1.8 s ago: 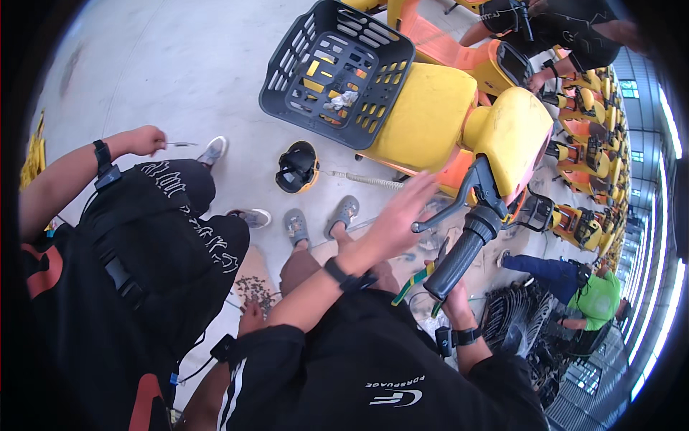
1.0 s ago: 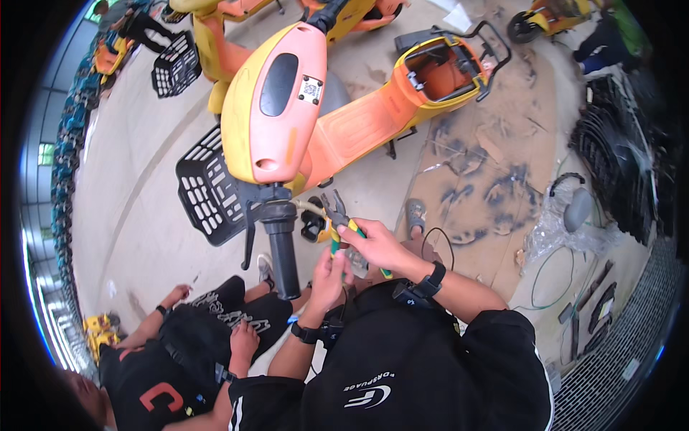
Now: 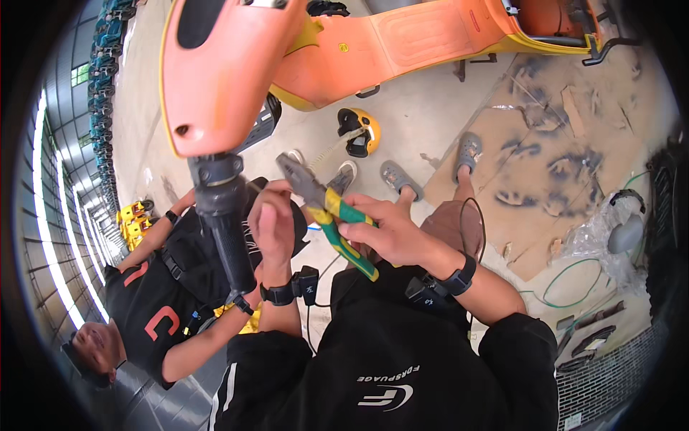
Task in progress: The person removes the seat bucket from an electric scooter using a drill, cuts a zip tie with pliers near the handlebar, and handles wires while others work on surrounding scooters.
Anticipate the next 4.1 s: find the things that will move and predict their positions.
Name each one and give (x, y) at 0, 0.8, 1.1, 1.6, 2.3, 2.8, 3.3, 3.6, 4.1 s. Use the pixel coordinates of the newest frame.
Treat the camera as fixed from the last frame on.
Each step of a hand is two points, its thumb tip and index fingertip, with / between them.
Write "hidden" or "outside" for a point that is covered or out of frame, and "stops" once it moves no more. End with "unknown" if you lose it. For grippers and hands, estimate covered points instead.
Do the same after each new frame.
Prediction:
green and yellow pliers: (325, 207) (316, 230) (296, 239) (284, 228) (272, 257) (280, 249) (286, 250) (286, 248) (289, 237)
small metal hex key: (256, 187) (272, 172) (272, 177) hidden hidden hidden hidden hidden hidden
left hand: (270, 206)/(288, 201) (336, 208)/(306, 168) (331, 209)/(307, 170) (311, 205)/(321, 196) (304, 215)/(294, 208) (294, 224)/(283, 216) (181, 188)/(191, 170) (188, 170)/(205, 154) (243, 193)/(240, 174)
right hand: (350, 228)/(343, 230) (359, 272)/(325, 238) (351, 284)/(304, 248) (336, 255)/(290, 245) (310, 286)/(263, 253) (285, 257)/(267, 258) (278, 256)/(274, 263) (279, 257)/(275, 259) (295, 248)/(275, 249)

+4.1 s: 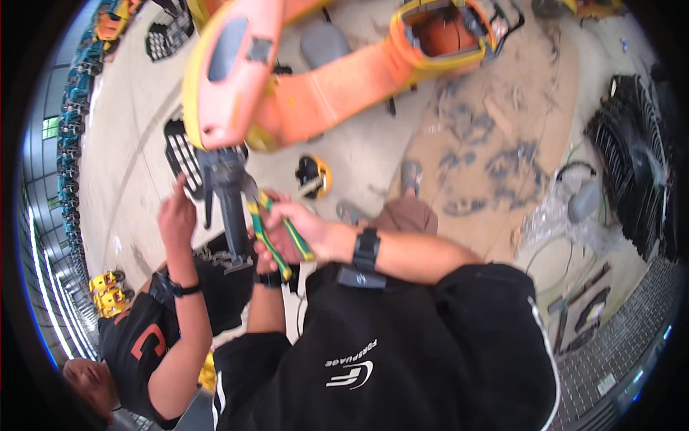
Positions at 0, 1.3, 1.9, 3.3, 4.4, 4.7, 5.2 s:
green and yellow pliers: (269, 219) (257, 234) (261, 236) (282, 268) (283, 210) (276, 198) (265, 197)
small metal hex key: hidden hidden hidden hidden (252, 179) (222, 191) hidden
left hand: (230, 202)/(228, 186) (267, 209)/(268, 197) (273, 216)/(284, 204) (257, 165)/(264, 157) (248, 183)/(255, 182) (241, 191)/(251, 194) (262, 189)/(272, 184)
right hand: (275, 224)/(259, 232) (277, 225)/(271, 237) (282, 224)/(277, 236) (365, 282)/(354, 266) (296, 194)/(304, 218) (282, 176)/(304, 202) (273, 158)/(292, 186)

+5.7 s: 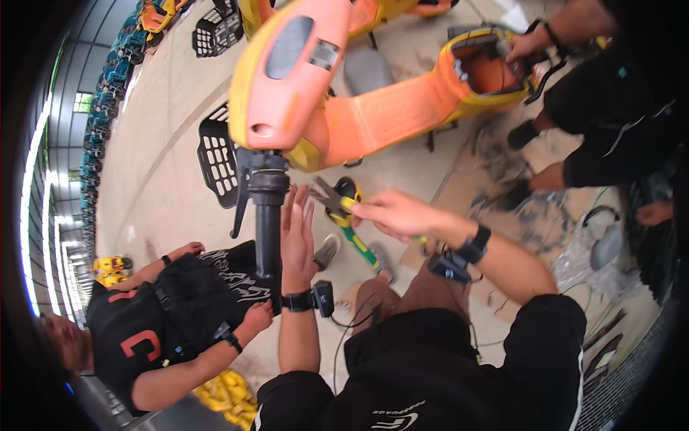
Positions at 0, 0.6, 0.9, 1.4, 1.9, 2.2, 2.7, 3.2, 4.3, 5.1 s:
green and yellow pliers: (351, 215) outside outside outside outside stops
left hand: (301, 209)/(308, 195) (385, 300)/(389, 304) (372, 296)/(376, 305) (365, 324)/(376, 314) (349, 352)/(350, 352) (361, 370)/(363, 369) (372, 406)/(374, 404) (381, 410)/(383, 406) (348, 329)/(349, 328) (369, 334)/(370, 332)
right hand: (362, 208)/(363, 228) (452, 286)/(424, 279) (442, 288)/(432, 280) (625, 368)/(633, 357) (489, 328)/(489, 328) (505, 329)/(503, 329) (500, 351)/(497, 348) (520, 340)/(519, 338) (488, 333)/(486, 331) (501, 329)/(499, 328)

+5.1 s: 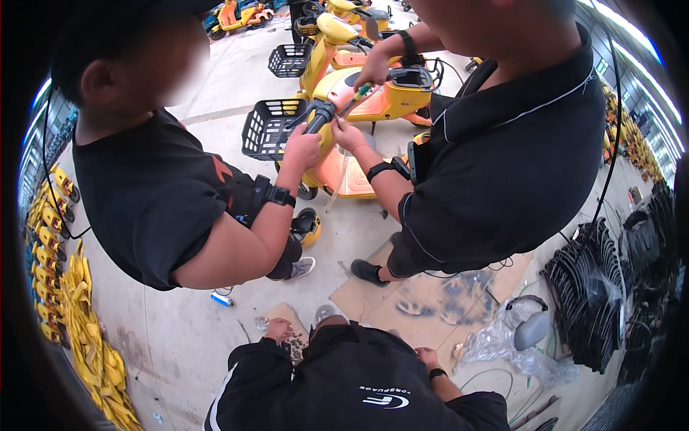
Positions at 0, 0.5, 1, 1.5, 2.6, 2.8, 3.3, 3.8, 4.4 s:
left hand: (291, 323)/(292, 323) (294, 327)/(296, 328) (295, 328)/(298, 329) (298, 328)/(300, 330) (298, 330)/(301, 331) stops

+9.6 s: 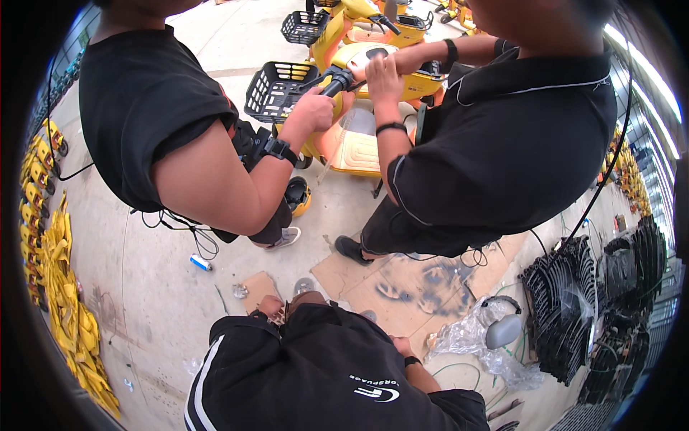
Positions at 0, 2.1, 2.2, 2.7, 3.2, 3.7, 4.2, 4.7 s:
slim metal driver bit: hidden hidden hidden hidden hidden (264, 57) (254, 123) (250, 195)
left hand: (283, 304)/(286, 306) (329, 279)/(325, 279) (339, 276)/(333, 278) (329, 288)/(328, 289) (341, 251)/(341, 253) (342, 228)/(341, 231) (324, 218)/(326, 222) (304, 208)/(282, 202)
right hand: (391, 336)/(392, 341) (417, 361)/(414, 361) (418, 364)/(416, 364) (436, 328)/(431, 328) (425, 172)/(414, 165) (419, 260)/(411, 251) (441, 265)/(437, 263) (429, 260)/(424, 259)

